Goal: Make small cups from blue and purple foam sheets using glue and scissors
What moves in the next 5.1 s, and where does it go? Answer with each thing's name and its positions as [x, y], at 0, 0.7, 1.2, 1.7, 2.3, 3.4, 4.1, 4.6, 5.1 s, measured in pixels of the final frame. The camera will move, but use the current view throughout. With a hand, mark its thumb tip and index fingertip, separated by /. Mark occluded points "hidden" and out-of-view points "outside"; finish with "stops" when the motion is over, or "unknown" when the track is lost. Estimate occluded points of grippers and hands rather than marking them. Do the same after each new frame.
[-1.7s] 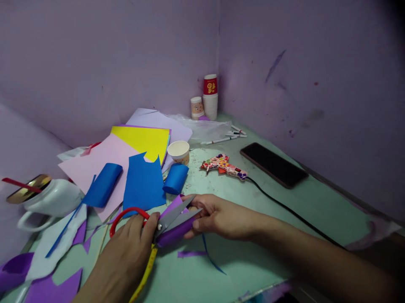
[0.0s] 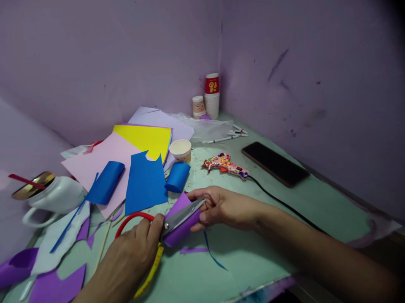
scissors with red and yellow handles: [162, 230] [114, 221] [101, 232] stops
purple foam cup: [180, 221] [190, 198] [158, 234] [183, 217] [178, 215] [175, 219] [175, 218] stops
left hand: [144, 233]/[157, 221] [112, 222]/[105, 218] [182, 248]/[176, 202] [189, 226]/[189, 207] [191, 223]/[177, 202] [179, 232]/[187, 230] [177, 232]/[185, 234] [176, 229]/[185, 231] [177, 229]/[184, 230]
right hand: [201, 229]/[178, 208] [195, 195]/[190, 195] [159, 258]/[124, 259] [174, 229]/[167, 207] [178, 245]/[173, 191] [186, 235]/[177, 211] [189, 234]/[179, 221] stops

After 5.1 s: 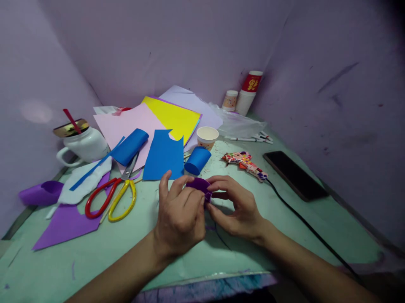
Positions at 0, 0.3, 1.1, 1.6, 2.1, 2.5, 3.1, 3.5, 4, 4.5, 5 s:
purple foam cup: [201, 188] [200, 188] [201, 189] [205, 193] [206, 193] [210, 194] [202, 189] [195, 188] [200, 187] [199, 187] [189, 190]
left hand: [200, 199]/[205, 202] [200, 201]/[207, 202] [200, 200]/[204, 203] [196, 202]/[207, 202] [201, 203]/[211, 197] [197, 210]/[213, 200] [196, 205]/[210, 199] [197, 199]/[189, 163] [192, 195]/[202, 198] [190, 193]/[198, 198] [185, 188]/[189, 191]
right hand: [210, 206]/[206, 192] [209, 205]/[206, 191] [214, 200]/[210, 197] [216, 205]/[214, 204] [214, 205]/[206, 207] [214, 203]/[206, 207] [211, 200]/[205, 189] [209, 191]/[215, 191] [207, 197]/[209, 198] [206, 194]/[209, 195] [195, 188]/[195, 190]

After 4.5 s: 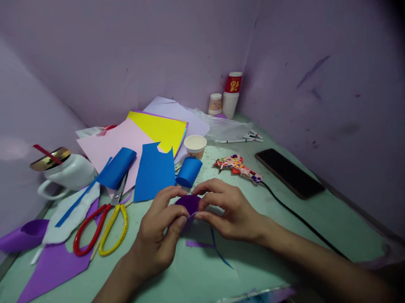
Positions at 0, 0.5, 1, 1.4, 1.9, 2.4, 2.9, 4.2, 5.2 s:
purple foam cup: [189, 208] [179, 213] [182, 221] [186, 217] [177, 210] stops
colorful patterned glue gun: [236, 167] [236, 167] [236, 167] [234, 166] [237, 188] [231, 201] [236, 190] [222, 204] [224, 196]
left hand: [181, 217]/[189, 221] [174, 211]/[179, 214] [182, 230]/[180, 199] [189, 229]/[185, 197] [181, 216]/[176, 195] [184, 216]/[178, 196] [182, 216]/[176, 196] [184, 219]/[180, 198] [183, 220]/[178, 197]
right hand: [197, 215]/[200, 215] [185, 210]/[185, 212] [242, 170]/[249, 163] [235, 177]/[238, 178] [242, 213]/[234, 198] [240, 216]/[224, 206] [241, 209]/[236, 201] [230, 222]/[227, 211] [233, 215]/[228, 203]

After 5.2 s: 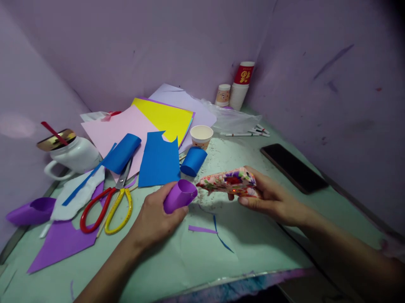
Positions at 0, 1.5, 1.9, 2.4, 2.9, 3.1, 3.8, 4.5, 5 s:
purple foam cup: [180, 195] [179, 199] [179, 200] [179, 200] [180, 199] [181, 199] [181, 199] [185, 192] [152, 176]
colorful patterned glue gun: [230, 183] [235, 162] stops
left hand: [188, 204]/[182, 184] [190, 213]/[191, 186] [189, 213]/[191, 188] [189, 213]/[192, 188] [188, 213]/[193, 187] [188, 213]/[192, 185] [190, 212]/[192, 185] [192, 206]/[176, 175] [151, 178]/[151, 168]
right hand: [239, 201]/[234, 190] [198, 206]/[171, 188] [196, 209]/[168, 190] [195, 206]/[168, 189] [197, 204]/[170, 189] [196, 203]/[171, 189] [196, 209]/[183, 205] [179, 214]/[178, 178] [206, 159]/[208, 152]

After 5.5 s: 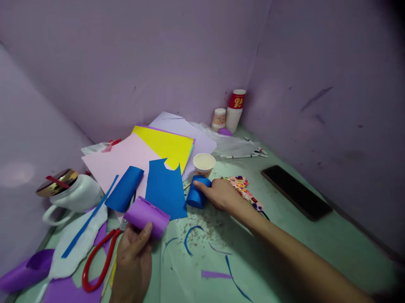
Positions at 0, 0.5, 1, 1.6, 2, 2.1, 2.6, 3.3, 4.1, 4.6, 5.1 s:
purple foam cup: [147, 218] [150, 217] [165, 218] [175, 224] [168, 220] [154, 214] [157, 218] [155, 219] [168, 223] [180, 231] [181, 232]
blue foam cup: [198, 192] [184, 203] [188, 218] [202, 217] [203, 211] [207, 205] [212, 203] [220, 148] stops
left hand: [153, 221]/[143, 206] [159, 217]/[146, 203] [176, 227]/[161, 204] [182, 232]/[167, 212] [179, 228]/[166, 212] [156, 219]/[152, 207] [148, 223]/[153, 208] [150, 223]/[148, 208] [165, 225]/[166, 213] [181, 238]/[177, 212] [183, 246]/[177, 216]
right hand: [194, 181]/[206, 196] [191, 210]/[198, 204] [190, 235]/[185, 197] [192, 236]/[190, 201] [196, 228]/[196, 192] [197, 219]/[200, 188] [209, 208]/[204, 195] [219, 145]/[219, 143] [203, 220]/[201, 196] [190, 246]/[190, 223] [192, 238]/[193, 228]

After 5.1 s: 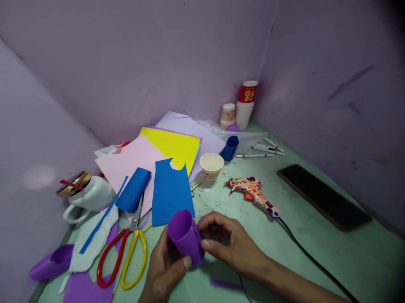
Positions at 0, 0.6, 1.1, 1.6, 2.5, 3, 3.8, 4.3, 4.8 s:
purple foam cup: [187, 238] [201, 255] [207, 236] [206, 238] [206, 244] [204, 250] [190, 228] [207, 212] [208, 210]
left hand: [189, 254]/[183, 220] [183, 259]/[195, 247] [205, 258]/[188, 228] [204, 257]/[191, 228] [201, 260]/[190, 227] [196, 261]/[189, 228] [193, 246]/[175, 226] [181, 256]/[166, 224] [171, 242]/[165, 218]
right hand: [198, 246]/[199, 234] [208, 288]/[186, 241] [203, 250]/[191, 223] [206, 249]/[193, 216] [199, 280]/[193, 228] [197, 279]/[190, 232] [206, 259]/[189, 216] [213, 209]/[198, 214] [214, 207]/[199, 212]

